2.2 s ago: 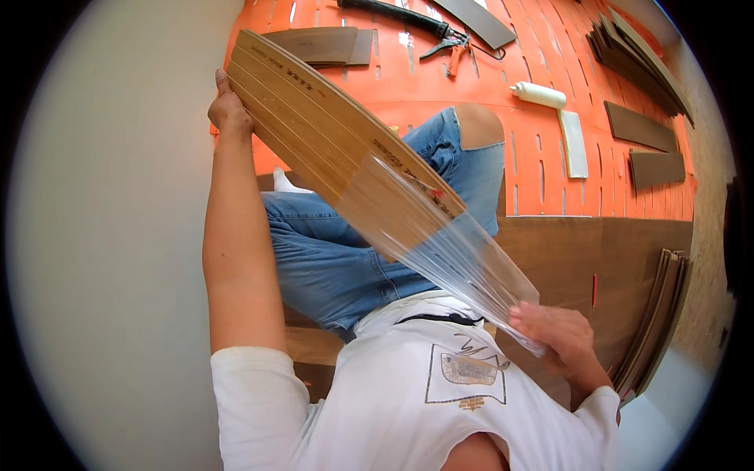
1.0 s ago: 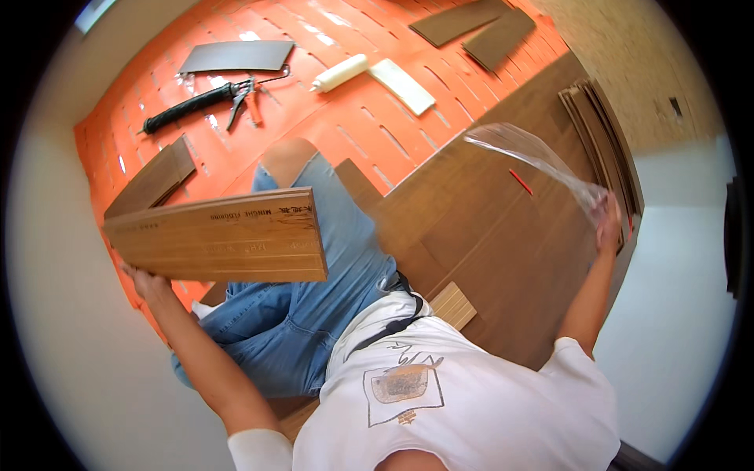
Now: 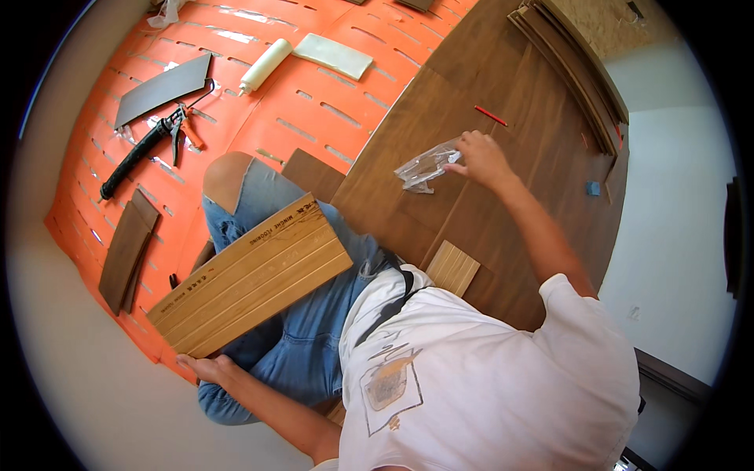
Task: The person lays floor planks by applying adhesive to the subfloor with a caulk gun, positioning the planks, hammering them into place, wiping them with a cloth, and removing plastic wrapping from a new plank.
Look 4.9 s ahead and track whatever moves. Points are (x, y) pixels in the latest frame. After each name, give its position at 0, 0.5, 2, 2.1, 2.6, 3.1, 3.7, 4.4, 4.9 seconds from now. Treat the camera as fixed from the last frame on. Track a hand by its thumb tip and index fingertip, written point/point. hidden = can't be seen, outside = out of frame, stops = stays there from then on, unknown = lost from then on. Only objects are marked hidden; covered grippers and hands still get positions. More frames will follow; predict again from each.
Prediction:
brown wooden floor plank: (253, 279) (256, 283) (254, 294) (245, 293) (217, 220) (193, 150) (157, 214) (109, 296) (113, 333)
clear plastic wrap: (428, 166) (429, 162) (402, 198) stops
white glue bottle: (265, 66) (265, 66) (265, 66) (265, 66) (265, 66) (265, 66) (265, 66) (292, 55) (154, 186)
claw hammer: (198, 261) (198, 261) (198, 261) (198, 261) (201, 260) (204, 258) (194, 243) (183, 225) (183, 225)
left hand: (175, 356)/(176, 350) (189, 371)/(188, 356) (200, 376)/(205, 357) (189, 375)/(201, 356) (156, 310)/(160, 307) (192, 278)/(191, 264) (182, 267)/(176, 249) (124, 368)/(119, 355) (118, 357)/(116, 339)
right hand: (451, 166)/(457, 147) (421, 169)/(414, 153) (349, 187)/(321, 156) (328, 201)/(302, 169) (278, 122)/(271, 119) (283, 69)/(269, 71) (195, 152)/(196, 161) (281, 45)/(288, 49) (152, 182)/(153, 176)

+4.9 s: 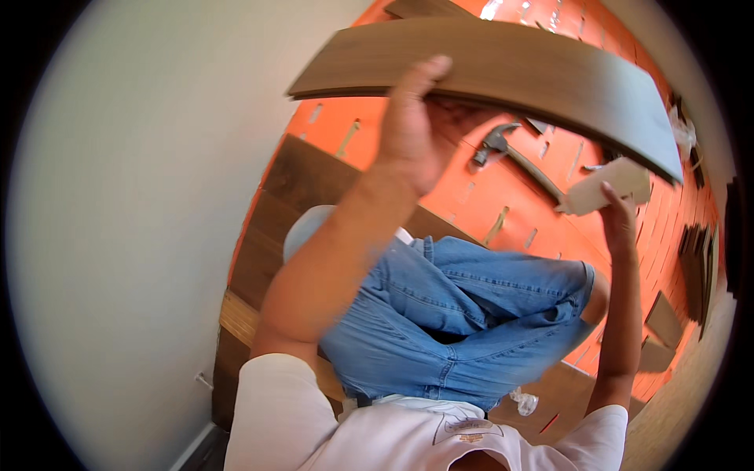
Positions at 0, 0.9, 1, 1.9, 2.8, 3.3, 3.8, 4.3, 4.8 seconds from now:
brown wooden floor plank: (501, 77) (356, 51) (347, 52) (520, 103) (495, 105) (429, 115) (382, 143) stops
white glue bottle: (607, 188) (315, 99) (315, 100) (476, 175) (611, 239) hidden hidden hidden hidden
left hand: (440, 55)/(468, 61) (446, 56)/(492, 62) (445, 53)/(493, 64) (458, 58)/(490, 68) (477, 89)/(491, 96) (394, 154)/(387, 157) (361, 185)/(354, 158) stops
right hand: (610, 186)/(605, 173) (310, 100)/(323, 87) (309, 100)/(323, 87) (467, 181)/(471, 168) (634, 178)/(627, 179) (491, 108)/(503, 114) (418, 128)/(440, 129) stops

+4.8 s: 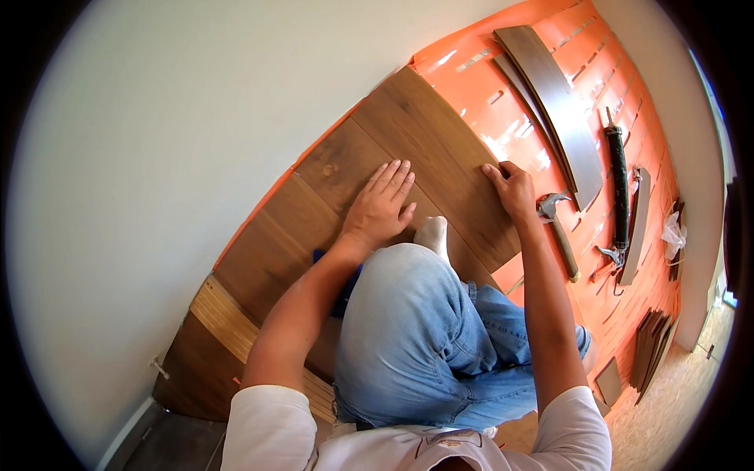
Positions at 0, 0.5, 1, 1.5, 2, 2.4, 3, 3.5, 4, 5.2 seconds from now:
claw hammer: (560, 233) (560, 233) (560, 233) (560, 233) (566, 232) (571, 198) (532, 157) (551, 184) (550, 195) (538, 189)
blue cloth: (338, 286) (338, 286) (338, 286) (338, 286) (338, 286) (338, 286) (338, 286) (338, 286) hidden (344, 153)
right hand: (484, 167)/(496, 169) (484, 167)/(496, 170) (484, 166)/(496, 171) (502, 170)/(506, 166) (559, 230)/(566, 220) (552, 183)/(556, 180) (515, 151)/(517, 145) (536, 179)/(539, 174) (549, 195)/(557, 192) (511, 431)/(506, 432)

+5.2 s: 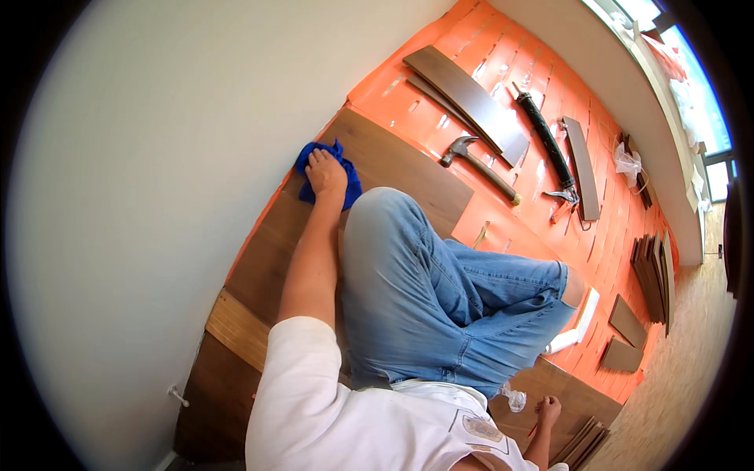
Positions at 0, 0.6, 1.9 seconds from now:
left hand: (335, 159)/(326, 150) (521, 293)/(514, 288) (549, 179)/(531, 167)
right hand: (546, 399)/(542, 401) (456, 458)/(454, 462) outside

